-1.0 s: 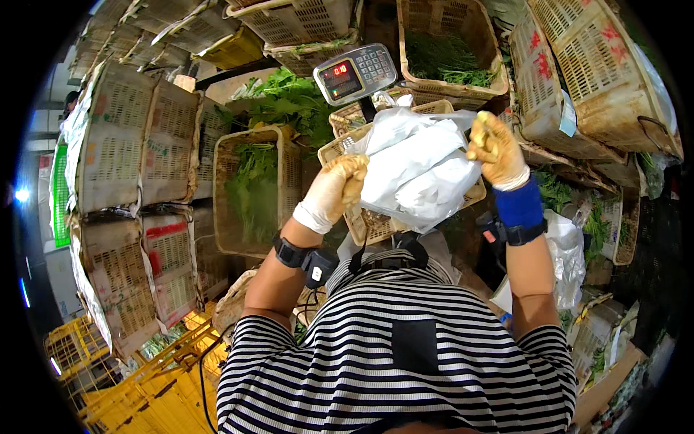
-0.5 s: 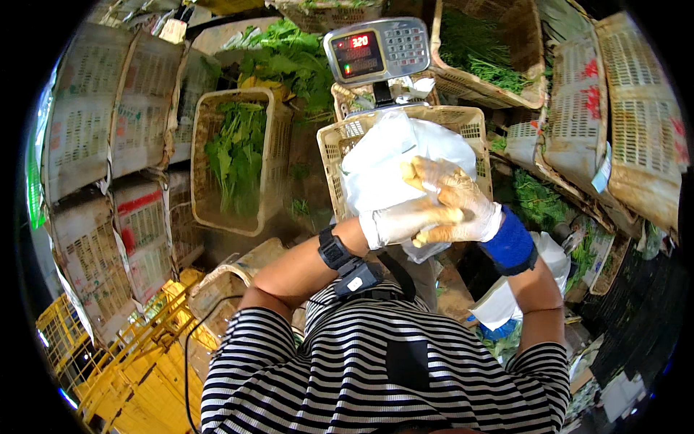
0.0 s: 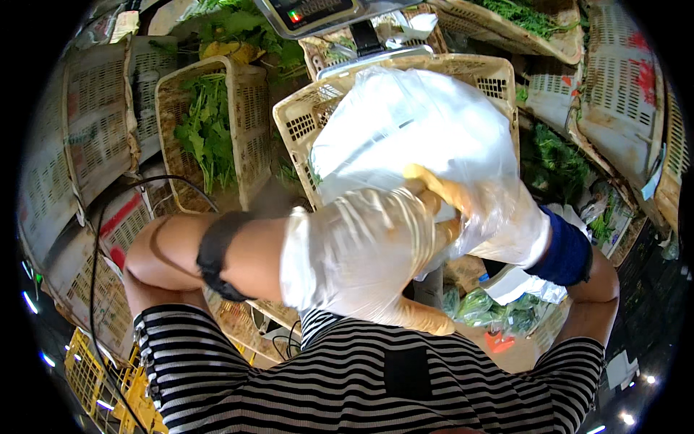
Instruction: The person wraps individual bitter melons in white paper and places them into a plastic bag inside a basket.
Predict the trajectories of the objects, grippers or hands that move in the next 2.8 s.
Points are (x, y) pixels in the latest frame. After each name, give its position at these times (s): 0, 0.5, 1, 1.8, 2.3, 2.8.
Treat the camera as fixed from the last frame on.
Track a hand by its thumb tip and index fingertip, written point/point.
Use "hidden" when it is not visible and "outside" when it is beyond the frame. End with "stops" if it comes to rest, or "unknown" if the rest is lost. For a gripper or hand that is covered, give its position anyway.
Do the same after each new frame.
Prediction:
white plastic bag of wrapped bitter melons: (412, 146) (414, 139) (411, 137) (441, 149) (413, 160) (389, 150)
left hand: (439, 314)/(421, 235) (345, 197)/(335, 207) (339, 185)/(311, 185) (468, 261)/(506, 180) (401, 249)/(397, 244) (421, 277)/(410, 261)
right hand: (438, 239)/(416, 179) (508, 253)/(499, 229) (483, 226)/(494, 229) (438, 233)/(439, 186) (504, 138)/(498, 136) (434, 77)/(432, 78)

